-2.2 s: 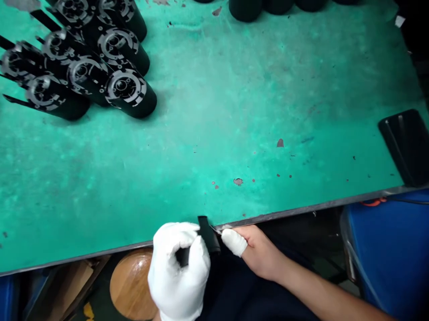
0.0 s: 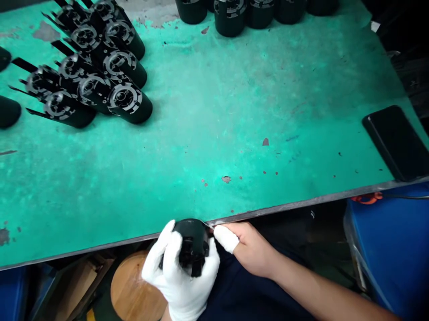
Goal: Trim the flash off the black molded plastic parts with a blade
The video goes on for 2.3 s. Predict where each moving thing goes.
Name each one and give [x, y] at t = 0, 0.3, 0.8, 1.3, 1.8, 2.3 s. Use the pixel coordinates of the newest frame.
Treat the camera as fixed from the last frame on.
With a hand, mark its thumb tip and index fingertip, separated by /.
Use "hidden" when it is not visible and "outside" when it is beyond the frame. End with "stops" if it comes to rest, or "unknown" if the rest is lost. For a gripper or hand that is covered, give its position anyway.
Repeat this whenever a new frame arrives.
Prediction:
black round molded plastic part: [191, 243] [192, 243] [194, 249] [192, 249] [193, 252] [190, 252]
left hand: [208, 240]/[181, 229] [208, 239]/[181, 229] [205, 241]/[187, 241] [206, 240]/[192, 249] [203, 238]/[190, 251] [203, 238]/[191, 253]
right hand: [217, 233]/[217, 251] [217, 234]/[224, 251] [215, 234]/[214, 248] [216, 237]/[220, 253] [214, 236]/[212, 250] [213, 239]/[226, 253]

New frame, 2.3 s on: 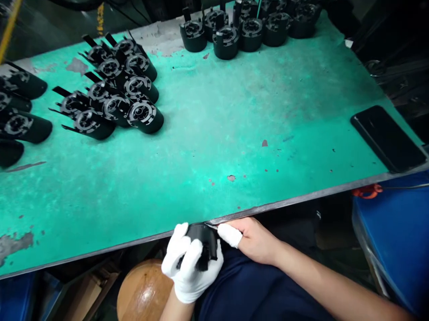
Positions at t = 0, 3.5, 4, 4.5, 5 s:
black round molded plastic part: [201, 243] [116, 137] stops
black round molded plastic part: hidden [148, 218] [217, 189] [217, 169] [219, 176]
small metal trimming blade: [213, 226] hidden hidden [246, 168] [267, 124]
left hand: [212, 237]/[202, 246] [156, 220]/[119, 201] [96, 207]/[73, 193] [232, 180]/[200, 144] [222, 185]/[208, 148]

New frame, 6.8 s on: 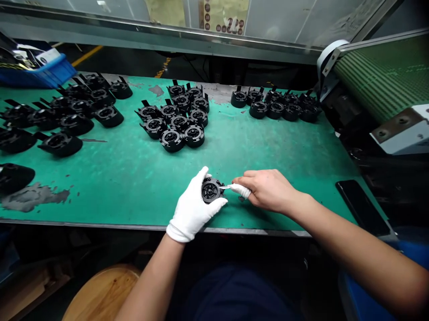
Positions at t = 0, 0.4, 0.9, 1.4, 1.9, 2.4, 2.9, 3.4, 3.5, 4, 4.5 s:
black round molded plastic part: [211, 190] [213, 191] [216, 201] [216, 203] [218, 201] [218, 202] [219, 209] [220, 209] stops
small metal trimming blade: [227, 187] [264, 159] [230, 201] [228, 204] [226, 203] [233, 200] [244, 201] [228, 211] stops
left hand: [223, 199]/[205, 168] [222, 207]/[212, 172] [232, 211]/[214, 182] [232, 211]/[215, 183] [234, 212]/[214, 182] [234, 213]/[217, 183] [164, 211]/[170, 198] [239, 221]/[208, 187] stops
right hand: [241, 190]/[231, 186] [277, 170]/[268, 165] [249, 207]/[236, 196] [252, 212]/[236, 200] [248, 216]/[236, 201] [248, 217]/[239, 201] [259, 212]/[245, 201] [248, 217]/[235, 209] [248, 217]/[235, 209] [248, 217]/[233, 210] [252, 216]/[237, 208]

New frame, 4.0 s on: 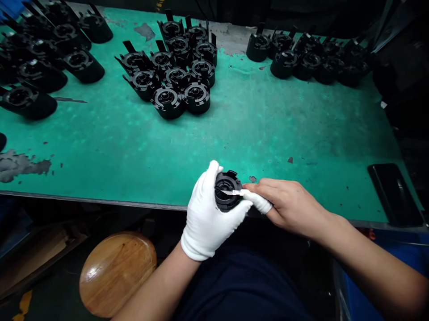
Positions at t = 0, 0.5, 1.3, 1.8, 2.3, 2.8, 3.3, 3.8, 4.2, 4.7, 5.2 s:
small metal trimming blade: [235, 193] [237, 190] [239, 192] [238, 198] [241, 192] [248, 183] [242, 180] [245, 191] [248, 195] [246, 175] [248, 188]
left hand: [247, 202]/[216, 165] [249, 203]/[216, 165] [249, 205]/[215, 167] [247, 207]/[218, 166] [249, 207]/[219, 167] [248, 208]/[221, 169] [246, 205]/[223, 170] [245, 204]/[223, 170] [247, 203]/[223, 171] [247, 210]/[214, 177] [246, 205]/[222, 163]
right hand: [259, 200]/[242, 192] [264, 199]/[246, 189] [265, 206]/[251, 203] [262, 212]/[249, 213] [273, 207]/[260, 208] [270, 193]/[252, 185] [266, 183]/[249, 177] [274, 202]/[251, 193] [270, 212]/[249, 199] [255, 191]/[243, 177] [278, 205]/[256, 188]

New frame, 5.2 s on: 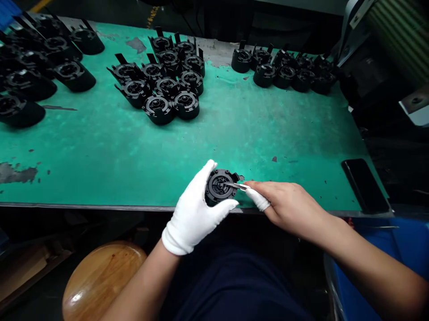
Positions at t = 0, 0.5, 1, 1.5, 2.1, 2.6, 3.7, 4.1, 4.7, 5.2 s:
left hand: [234, 202]/[211, 163] [239, 203]/[215, 168] [235, 203]/[209, 179] [239, 207]/[209, 169] [240, 199]/[219, 168] [242, 197]/[217, 168] [244, 197]/[220, 173] [244, 193]/[219, 172] [227, 200]/[224, 159] [232, 201]/[224, 163]
right hand: [264, 200]/[244, 186] [264, 212]/[243, 195] [239, 199]/[228, 184] [259, 193]/[241, 183] [258, 209]/[241, 196] [257, 195]/[244, 185] [257, 192]/[246, 183] [262, 200]/[252, 190] [255, 191]/[243, 184] [261, 190]/[246, 181]

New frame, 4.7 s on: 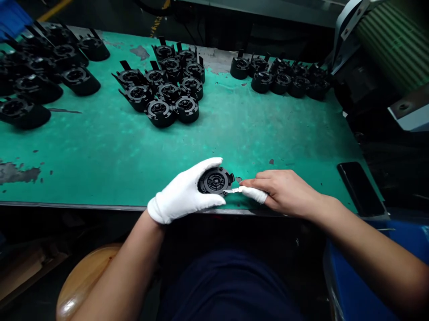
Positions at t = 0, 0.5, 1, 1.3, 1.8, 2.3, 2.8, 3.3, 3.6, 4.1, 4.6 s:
black round molded plastic part: [215, 182] [216, 182] [222, 189] [222, 190] [221, 191] [221, 190] [206, 180] [208, 182] [209, 182] [211, 183] [215, 189]
small metal trimming blade: [233, 191] [234, 185] [233, 202] [233, 202] [234, 200] [236, 204] [229, 184] [228, 179] [228, 180] [224, 179] [233, 182]
left hand: [225, 201]/[222, 161] [229, 202]/[222, 165] [237, 205]/[216, 172] [238, 205]/[216, 172] [238, 205]/[215, 172] [234, 202]/[217, 165] [218, 195]/[199, 159] [218, 192]/[204, 162] [220, 191]/[203, 163] [221, 188]/[203, 163] [224, 196]/[208, 165]
right hand: [252, 192]/[240, 186] [258, 191]/[243, 183] [260, 218]/[237, 204] [261, 217]/[239, 202] [260, 216]/[237, 199] [255, 210]/[238, 207] [247, 192]/[234, 184] [253, 186]/[234, 176] [249, 186]/[233, 176] [242, 187]/[230, 176] [249, 193]/[235, 183]

